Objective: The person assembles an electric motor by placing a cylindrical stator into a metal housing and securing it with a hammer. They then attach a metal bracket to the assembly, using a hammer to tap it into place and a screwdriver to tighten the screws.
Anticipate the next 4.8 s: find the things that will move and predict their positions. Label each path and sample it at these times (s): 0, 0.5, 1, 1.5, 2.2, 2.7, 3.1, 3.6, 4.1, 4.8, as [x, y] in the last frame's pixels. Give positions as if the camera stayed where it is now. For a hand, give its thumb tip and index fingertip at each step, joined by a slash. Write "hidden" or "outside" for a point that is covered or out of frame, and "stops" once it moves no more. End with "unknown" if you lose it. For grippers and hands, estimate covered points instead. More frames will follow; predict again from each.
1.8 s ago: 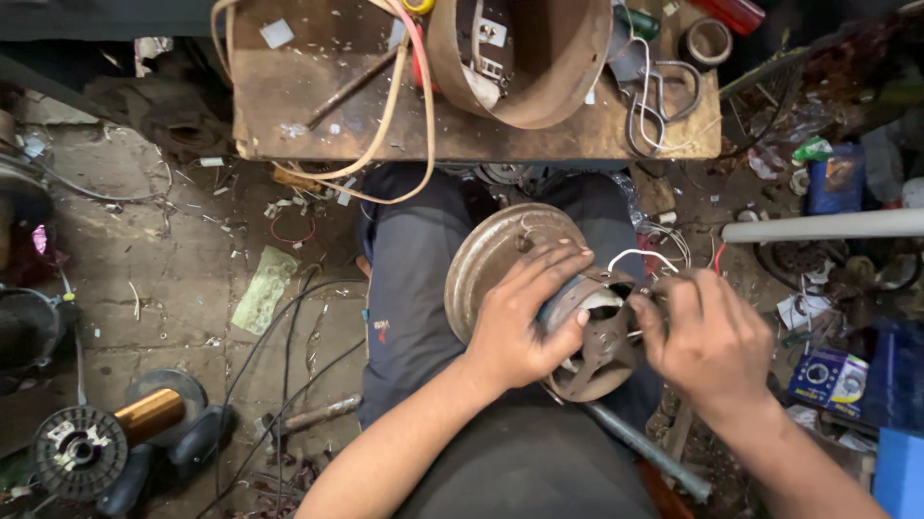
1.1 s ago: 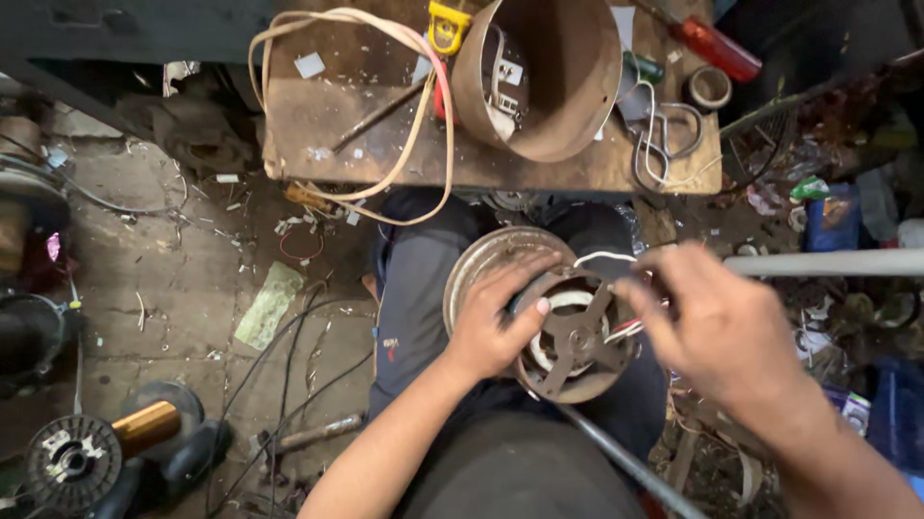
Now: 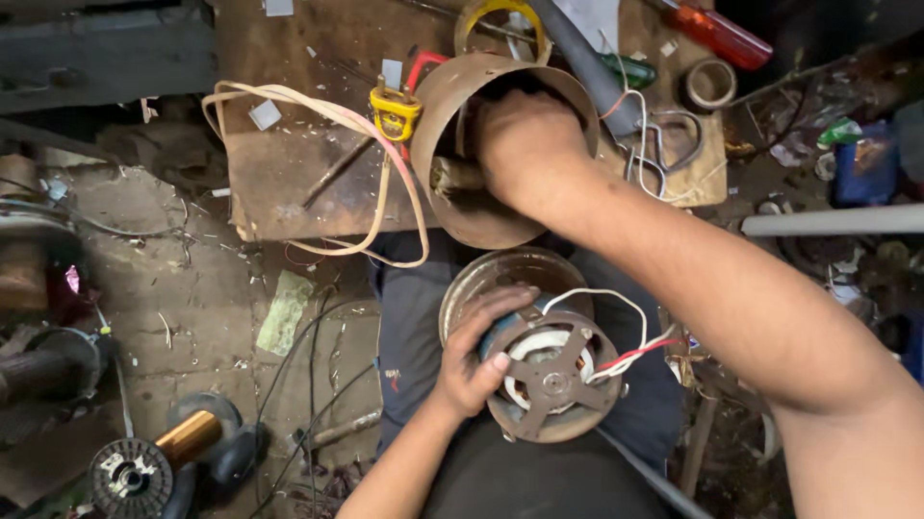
electric motor assembly with bracket and wires: [541, 360] [543, 361] [547, 374] [553, 376] [567, 383] [565, 382] [565, 383] [556, 369] [556, 367] [555, 359]
small metal screw: hidden hidden hidden [553, 449] [565, 463] [561, 464] hidden hidden hidden hidden
left hand: [508, 358]/[524, 298] [511, 354]/[528, 295] [517, 353]/[532, 300] [528, 364]/[535, 308] [569, 413]/[565, 346] [566, 411]/[562, 345] [548, 394]/[548, 332] [529, 366]/[533, 311] [525, 344]/[540, 298] [520, 337]/[536, 289]
right hand: [499, 151]/[505, 141] [512, 138]/[517, 118] [633, 400]/[638, 377] [569, 473]/[571, 454] [580, 472]/[587, 463] [576, 477]/[586, 470] [568, 459]/[584, 456] [546, 440]/[573, 437] [536, 439]/[566, 432] [548, 434]/[552, 415]

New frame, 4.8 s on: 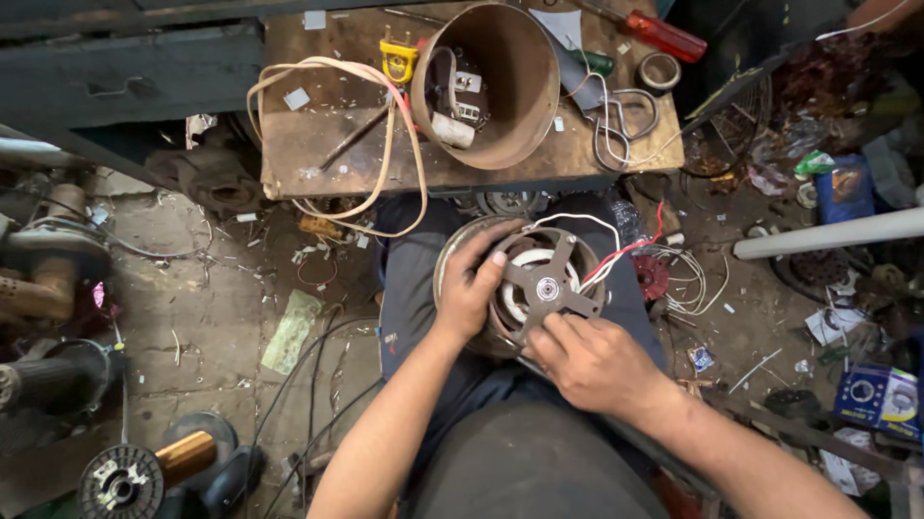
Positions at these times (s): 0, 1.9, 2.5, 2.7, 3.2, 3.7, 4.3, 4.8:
red-handled screwdriver: [653, 30] hidden [598, 359] [605, 349] [544, 382] [570, 366] [602, 331] [625, 343]
left hand: [503, 258]/[516, 226] [547, 344]/[525, 323] [544, 338]/[531, 319] [545, 339]/[532, 319] [546, 341]/[535, 320] [546, 345]/[531, 316] [542, 350]/[512, 322] [556, 335]/[522, 312]

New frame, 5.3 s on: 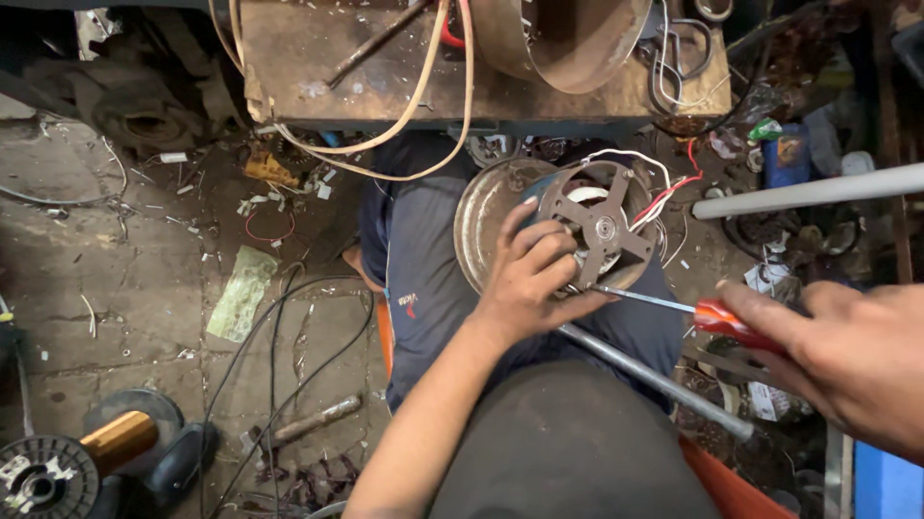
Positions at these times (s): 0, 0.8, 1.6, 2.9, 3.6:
red-handled screwdriver: [718, 317] [720, 308] [733, 290] [718, 308] [730, 318]
right hand: [781, 359]/[728, 290] [739, 344]/[704, 295] [763, 309]/[700, 276] [734, 326]/[705, 298] [725, 343]/[702, 277]

